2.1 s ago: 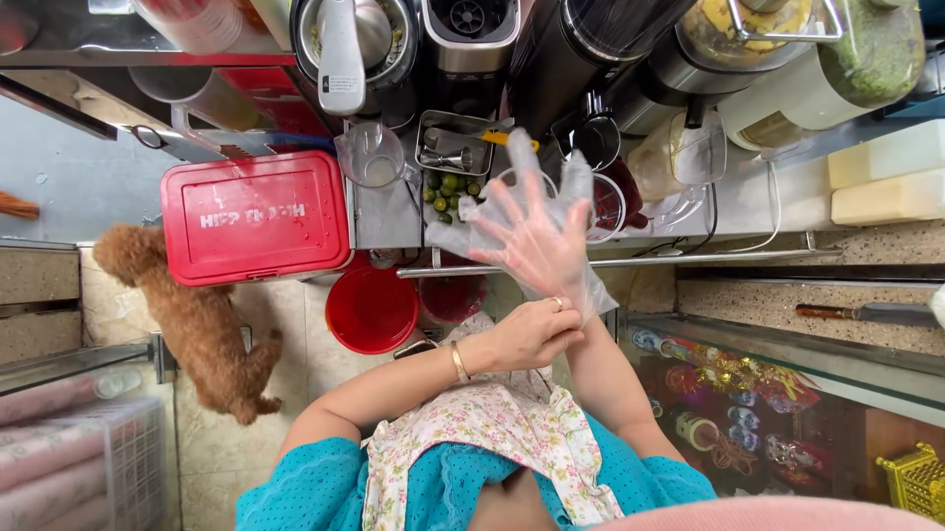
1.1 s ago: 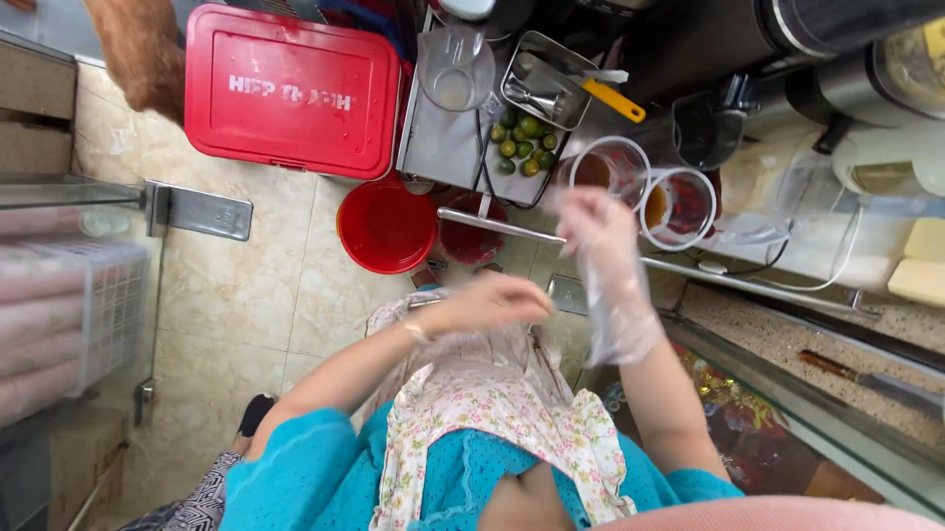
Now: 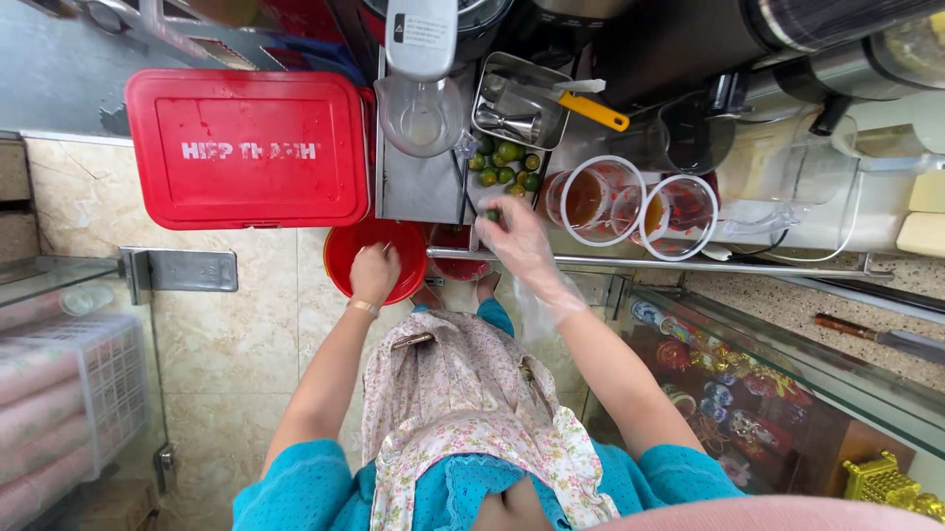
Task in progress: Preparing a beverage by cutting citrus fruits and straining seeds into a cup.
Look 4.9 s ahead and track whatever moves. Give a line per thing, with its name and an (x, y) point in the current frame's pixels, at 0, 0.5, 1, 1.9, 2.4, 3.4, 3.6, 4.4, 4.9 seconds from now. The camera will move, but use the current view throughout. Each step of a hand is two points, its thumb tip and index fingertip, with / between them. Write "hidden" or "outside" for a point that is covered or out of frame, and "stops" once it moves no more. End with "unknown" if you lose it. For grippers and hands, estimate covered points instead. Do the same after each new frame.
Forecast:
small metal mesh strainer: (387, 251) (583, 229) (598, 208) (598, 200) (602, 206) (595, 191) (599, 189) (586, 195) (593, 204)
small green citrus fruit: (493, 215) (639, 224) (630, 217) (617, 206) hidden hidden hidden hidden hidden
small green citrus fruit: hidden (519, 204) (519, 204) (519, 204) (519, 204) hidden hidden (597, 209) hidden
left hand: (391, 249)/(383, 258) (514, 267)/(527, 259) (540, 248)/(554, 239) (538, 239)/(552, 225) (540, 242)/(553, 229) (520, 218)/(541, 205) (528, 223)/(543, 206) (527, 228)/(538, 222) (541, 235)/(546, 232)
right hand: (481, 226)/(488, 207) (624, 235)/(635, 208) (586, 204)/(610, 203) (599, 205)/(612, 198) (596, 201)/(614, 208) (506, 236)/(504, 221) (507, 240)/(497, 220) (594, 217)/(595, 193) (592, 213)/(590, 194)

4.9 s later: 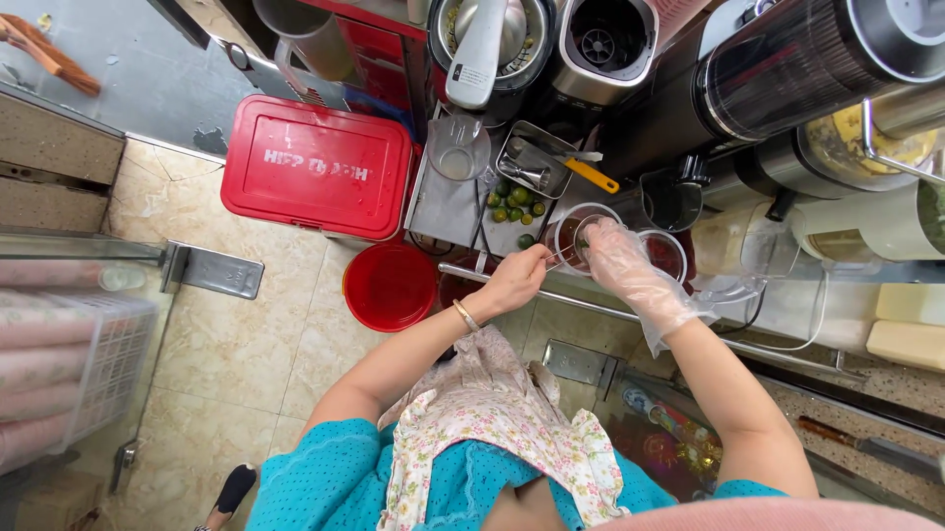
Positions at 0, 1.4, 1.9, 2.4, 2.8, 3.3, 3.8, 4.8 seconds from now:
small metal mesh strainer: (589, 240) (609, 231) (609, 223) (605, 215) (602, 222) (599, 227) (597, 222) (594, 232)
small green citrus fruit: (526, 242) (526, 242) hidden hidden hidden hidden hidden (551, 292)
left hand: (544, 259)/(548, 260) (554, 261)/(561, 258) (554, 252)/(560, 251) (552, 247)/(558, 242) (547, 251)/(553, 246) stops
right hand: (588, 253)/(588, 237) (601, 238)/(613, 248) (607, 234)/(605, 218) (602, 242)/(594, 226) (601, 240)/(608, 236) (592, 239)/(599, 233) (610, 260)/(622, 273) (549, 298)/(552, 279)

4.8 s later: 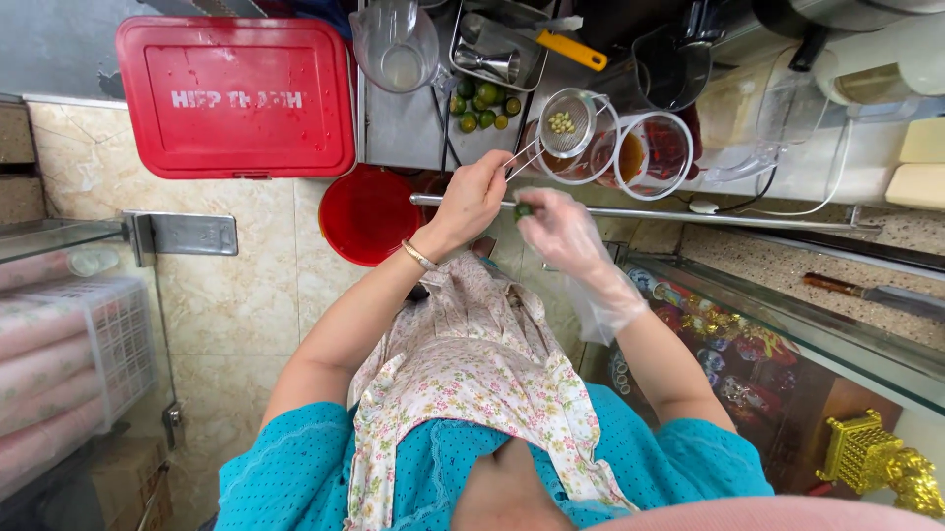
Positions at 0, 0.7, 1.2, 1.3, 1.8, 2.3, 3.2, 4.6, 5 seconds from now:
small metal mesh strainer: (565, 124) (584, 133) (578, 119) (574, 120) (575, 117) (578, 106) (587, 106) (584, 119) (585, 123)
small green citrus fruit: (523, 211) (585, 130) (578, 133) hidden hidden hidden hidden hidden hidden
left hand: (504, 169)/(513, 159) (523, 178)/(531, 169) (517, 167)/(526, 160) (516, 166)/(525, 159) (516, 165)/(526, 159) (519, 157)/(532, 154) (525, 154)/(536, 152) (523, 172)/(531, 156) (524, 178)/(533, 163)
right hand: (524, 214)/(525, 191) (584, 133)/(597, 125) (587, 139)/(575, 128) (590, 139)/(578, 124) (597, 132)/(590, 105) (577, 115)/(593, 107) (579, 105)/(602, 105) (510, 211)/(511, 206) (460, 133)/(455, 97)

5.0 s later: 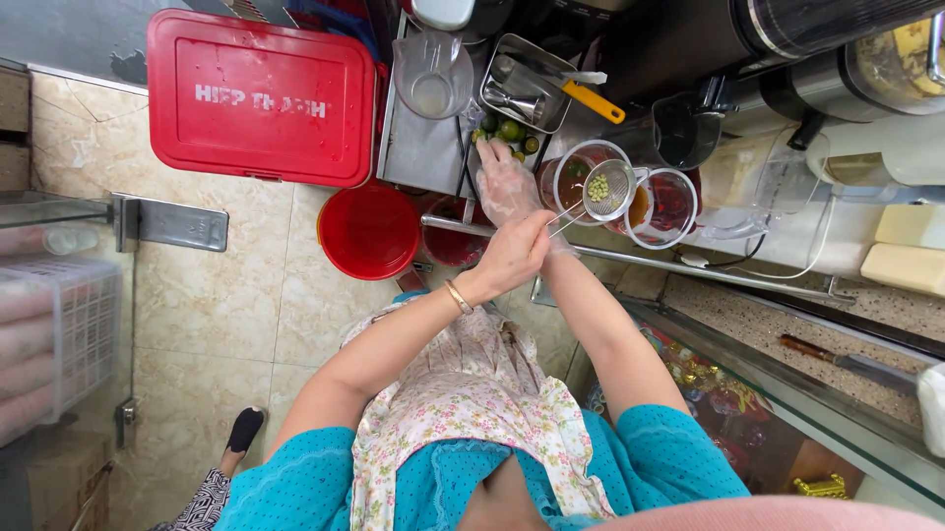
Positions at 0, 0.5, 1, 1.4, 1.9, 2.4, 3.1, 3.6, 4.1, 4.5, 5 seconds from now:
small green citrus fruit: (488, 167) (489, 175) (621, 206) (605, 190) (602, 195) (595, 192) (604, 192) (610, 191) hidden hidden hidden
left hand: (544, 230)/(553, 217) (548, 224)/(557, 211) (543, 222)/(551, 215) (545, 224)/(554, 216) (545, 219)/(552, 211) (545, 207)/(553, 205) (545, 214)/(555, 208) (544, 210)/(554, 206) (547, 218)/(556, 211) (545, 218)/(555, 211) (537, 218)/(548, 212)
right hand: (483, 176)/(484, 142) (481, 184)/(485, 162) (603, 220)/(619, 195) (596, 197)/(614, 182) (596, 193)/(606, 186) (610, 199)/(590, 178) (599, 186)/(614, 193) (613, 199)/(603, 182) (603, 196)/(616, 191) (604, 192)/(615, 193) (602, 187)/(615, 170)

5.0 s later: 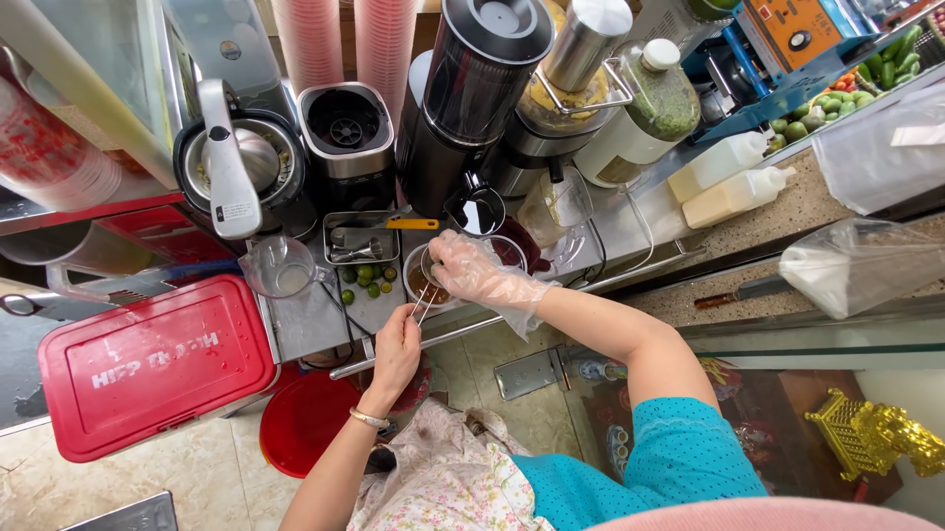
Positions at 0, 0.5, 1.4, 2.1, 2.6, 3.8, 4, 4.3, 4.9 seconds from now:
small green citrus fruit: (372, 291) (372, 291) (372, 291) (372, 291) (372, 291) (442, 329) (458, 284) (434, 274) (437, 272)
right hand: (436, 270)/(437, 255) (448, 281)/(437, 266) (444, 270)/(436, 265) (450, 266)/(454, 262) (425, 347)/(424, 335) (453, 322)/(434, 316) (465, 289)/(454, 275) (445, 276)/(437, 265) (439, 269)/(451, 265)

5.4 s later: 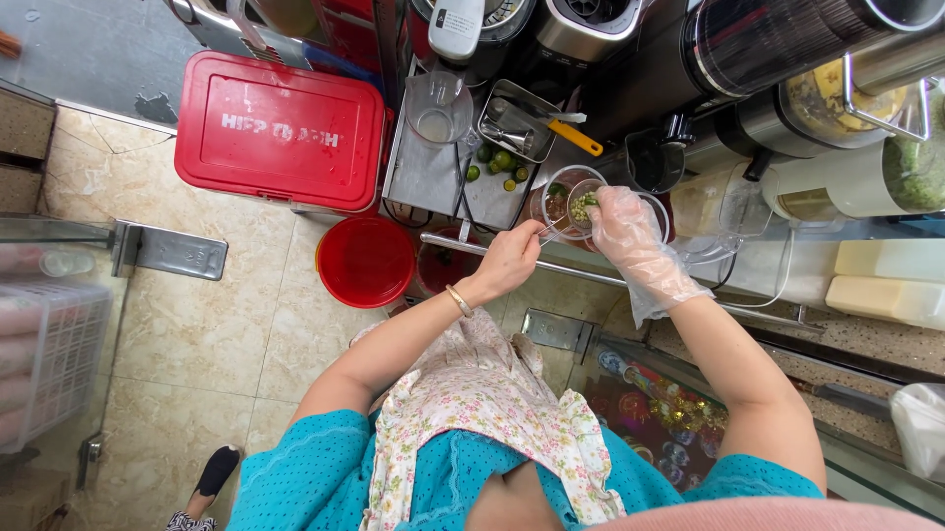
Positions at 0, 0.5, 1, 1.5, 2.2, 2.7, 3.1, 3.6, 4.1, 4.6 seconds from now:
small green citrus fruit: (503, 159) (503, 159) (503, 159) (505, 187) (506, 223) (515, 245) (524, 266) (533, 289) (491, 273) (453, 259)
left hand: (536, 235)/(543, 231) (536, 235)/(544, 230) (531, 235)/(539, 228) (538, 237)/(546, 231) (546, 237)/(555, 227) (539, 235)/(547, 232) (545, 234)/(552, 231) (553, 231)/(549, 213) (519, 213)/(517, 201) (442, 212)/(442, 201)
right hand: (592, 210)/(597, 199) (586, 205)/(604, 212) (532, 272)/(542, 284) (502, 179)/(501, 142) (503, 232)/(510, 218) (521, 279)/(509, 278) (525, 281)/(513, 280) (546, 291)/(529, 282) (505, 265)/(504, 255) (482, 245)/(483, 245)

